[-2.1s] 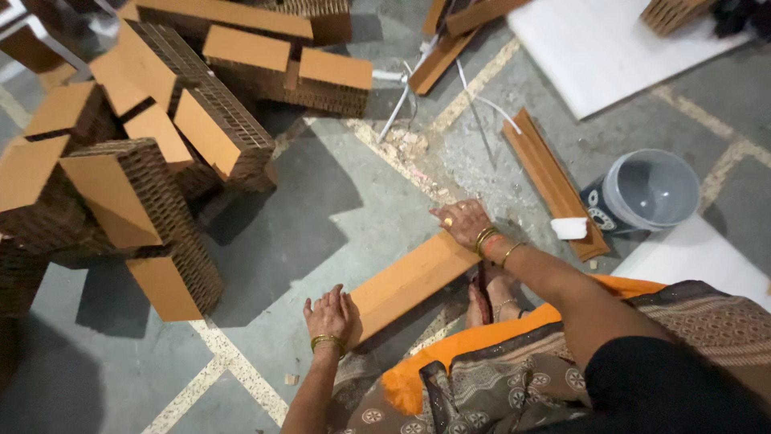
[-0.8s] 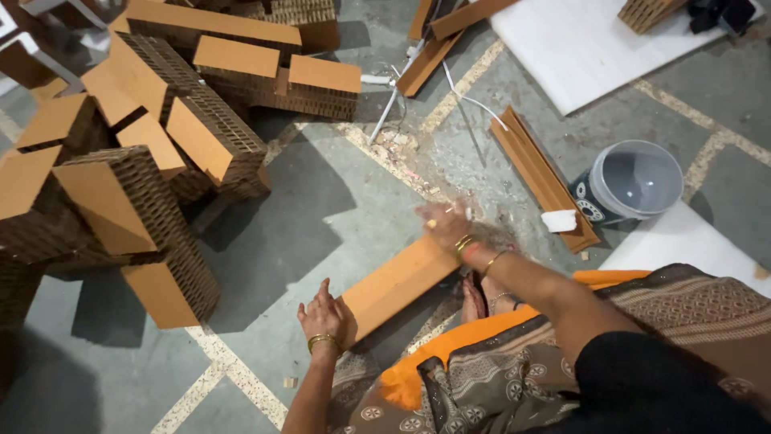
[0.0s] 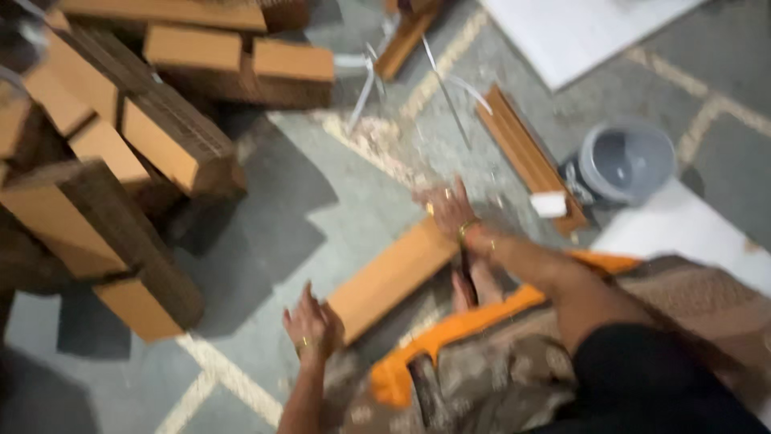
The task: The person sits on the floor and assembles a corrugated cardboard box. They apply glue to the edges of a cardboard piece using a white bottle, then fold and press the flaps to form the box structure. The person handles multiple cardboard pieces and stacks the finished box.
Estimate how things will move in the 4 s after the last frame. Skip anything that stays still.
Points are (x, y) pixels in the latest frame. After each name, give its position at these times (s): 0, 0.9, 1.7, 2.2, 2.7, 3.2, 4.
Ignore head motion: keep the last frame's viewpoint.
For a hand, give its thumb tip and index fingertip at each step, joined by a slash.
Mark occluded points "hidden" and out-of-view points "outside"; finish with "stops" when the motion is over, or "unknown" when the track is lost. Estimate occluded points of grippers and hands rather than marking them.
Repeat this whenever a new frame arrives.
honeycomb cardboard block with brown edge boards: (392, 277) (363, 308) (375, 294) (391, 281) (381, 289) (381, 274) (365, 271)
left hand: (318, 303)/(307, 283) (414, 245)/(398, 224) (312, 312)/(303, 297) (318, 310)/(311, 298) (307, 312)/(301, 299) (286, 303)/(283, 298) (267, 318)/(284, 320)
right hand: (436, 207)/(416, 196) (406, 232)/(394, 214) (401, 235)/(394, 214) (375, 268)/(367, 248) (403, 242)/(389, 226) (440, 191)/(439, 169) (444, 191)/(441, 199)

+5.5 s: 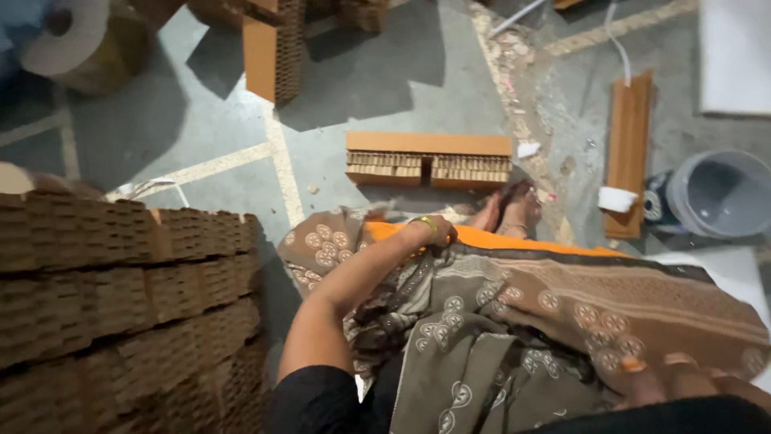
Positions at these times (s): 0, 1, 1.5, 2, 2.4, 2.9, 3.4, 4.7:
honeycomb cardboard block with brown edge boards: (428, 159) (428, 159) (428, 159) (428, 159) (428, 159) (428, 159) (428, 159) (428, 176)
left hand: (442, 244)/(452, 243) (504, 248)/(522, 249) (468, 241)/(461, 239) (454, 246)/(454, 244) (465, 245)/(467, 240) (508, 123)/(499, 97) (467, 223)/(471, 222) (392, 140)/(382, 150)
right hand: (572, 375)/(551, 317) (577, 291)/(571, 249) (516, 236)/(519, 237) (491, 242)/(488, 238) (500, 253)/(486, 245) (584, 145)/(552, 155) (514, 195)/(516, 192) (473, 128)/(484, 132)

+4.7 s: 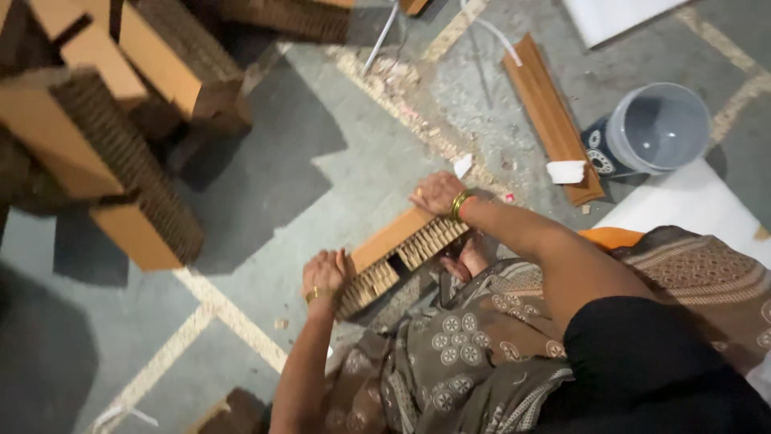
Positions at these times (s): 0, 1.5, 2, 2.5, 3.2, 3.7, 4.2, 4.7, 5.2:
honeycomb cardboard block with brown edge boards: (392, 251) (392, 264) (393, 263) (395, 267) (398, 271) (395, 254) (394, 229) (400, 209) (400, 209)
brown L-shaped cardboard edge strip: hidden hidden hidden hidden (516, 50) (516, 50) (516, 50) (538, 10) (516, 20)
left hand: (342, 251)/(337, 262) (373, 274)/(356, 260) (374, 277)/(356, 263) (376, 284)/(358, 268) (344, 263)/(340, 250) (279, 283)/(306, 286) (277, 275)/(282, 270) (270, 266)/(291, 258) (266, 271)/(293, 260)
right hand: (412, 196)/(423, 192) (412, 250)/(398, 232) (415, 255)/(396, 232) (413, 263)/(397, 241) (412, 213)/(413, 176) (457, 176)/(455, 187) (464, 155)/(466, 173) (452, 76)/(503, 68) (457, 72)/(485, 67)

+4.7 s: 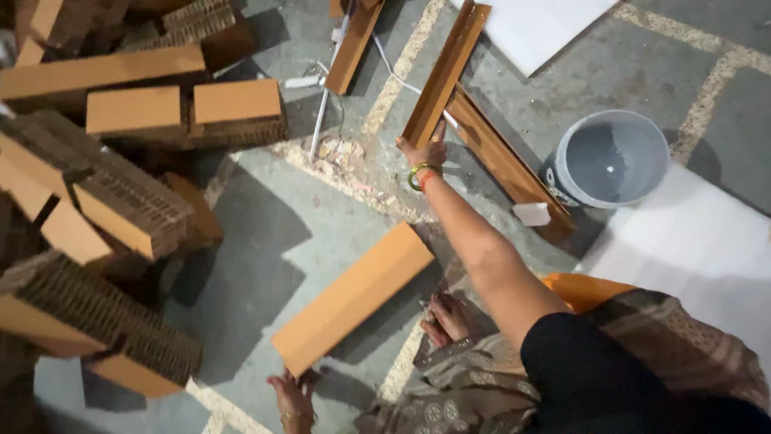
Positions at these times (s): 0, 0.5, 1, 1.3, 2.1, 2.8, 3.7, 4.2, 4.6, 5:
brown L-shaped cardboard edge strip: (446, 75) (425, 93) (206, 376) outside outside outside (268, 431) (279, 407) (281, 384) (273, 405)
small white foam applicator: (531, 215) (531, 215) (531, 215) (531, 215) (531, 215) (531, 215) (531, 215) (521, 218) (496, 196) (391, 342)
left hand: (263, 369)/(286, 351) (261, 374)/(289, 353) (283, 359)/(278, 331) (320, 372)/(315, 344) (328, 392)/(317, 376) (327, 369)/(305, 357) (312, 362)/(301, 351) (314, 356)/(301, 341) (321, 340)/(307, 327) (332, 340)/(315, 329)
right hand: (397, 141)/(446, 119) (396, 141)/(428, 123) (374, 324)/(344, 250) (409, 392)/(340, 337) (412, 364)/(379, 335) (390, 355)/(394, 337) (467, 261)/(463, 233) (530, 203)/(532, 199) (510, 199)/(520, 182) (414, 326)/(394, 311)

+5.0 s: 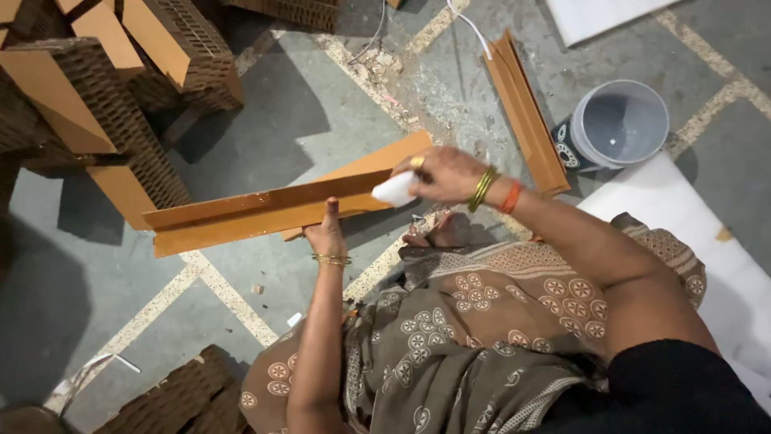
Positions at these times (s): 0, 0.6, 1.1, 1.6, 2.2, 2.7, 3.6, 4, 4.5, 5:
brown L-shaped cardboard edge strip: (279, 211) (276, 209) (270, 218) (309, 198) (338, 193) (338, 199) (337, 160) (382, 104) (385, 97) (364, 92)
small white foam applicator: (395, 189) (390, 206) (567, 69) (616, 104) (618, 101) (666, 110) (704, 127) (633, 69) (557, 87) (534, 112)
left hand: (332, 199)/(314, 194) (330, 204)/(317, 197) (309, 207)/(304, 202) (344, 188)/(344, 192) (367, 192)/(361, 188) (366, 196)/(363, 193) (382, 155)/(367, 162) (438, 110)/(426, 114) (446, 98)/(434, 100) (436, 114)/(423, 111)
right hand: (416, 187)/(400, 173) (408, 202)/(398, 192) (564, 77)/(575, 57) (613, 108)/(620, 102) (617, 102)/(622, 89) (667, 116)/(665, 111) (704, 130)/(698, 133) (641, 79)/(634, 62) (534, 117)/(529, 94) (523, 124)/(515, 107)

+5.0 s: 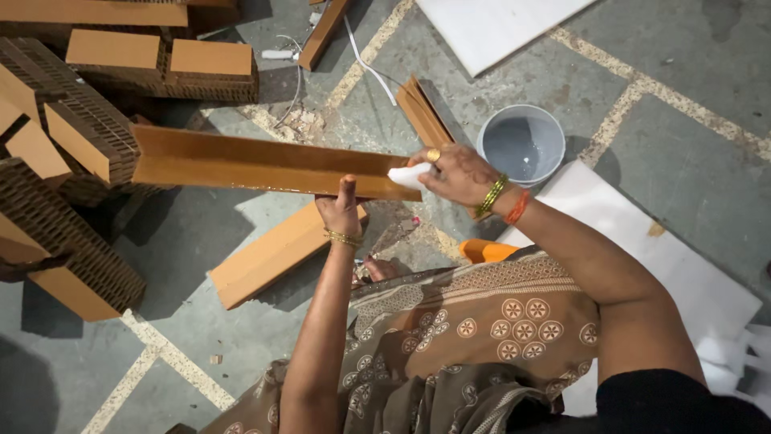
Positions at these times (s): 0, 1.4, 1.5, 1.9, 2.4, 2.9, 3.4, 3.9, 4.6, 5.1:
brown L-shaped cardboard edge strip: (277, 165) (281, 188) (279, 186) (290, 192) (306, 195) (320, 168) (324, 164) (331, 171) (322, 176) (329, 177)
small white foam applicator: (408, 176) (413, 185) (413, 185) (417, 147) (415, 165) (403, 124) (269, 117) (241, 119) (228, 116) (212, 119)
left hand: (349, 175)/(341, 172) (344, 183)/(336, 177) (344, 185)/(337, 180) (338, 183)/(340, 182) (345, 179)/(352, 178) (376, 188)/(368, 186) (391, 206)/(364, 186) (395, 218)/(373, 195) (384, 212)/(370, 203) (395, 219)/(374, 201)
right hand: (421, 179)/(413, 164) (421, 183)/(411, 172) (418, 186)/(410, 176) (431, 147)/(426, 135) (421, 172)/(425, 156) (415, 125)/(414, 110) (280, 125)/(275, 98) (260, 128)/(242, 102) (254, 115)/(230, 94) (235, 120)/(219, 103)

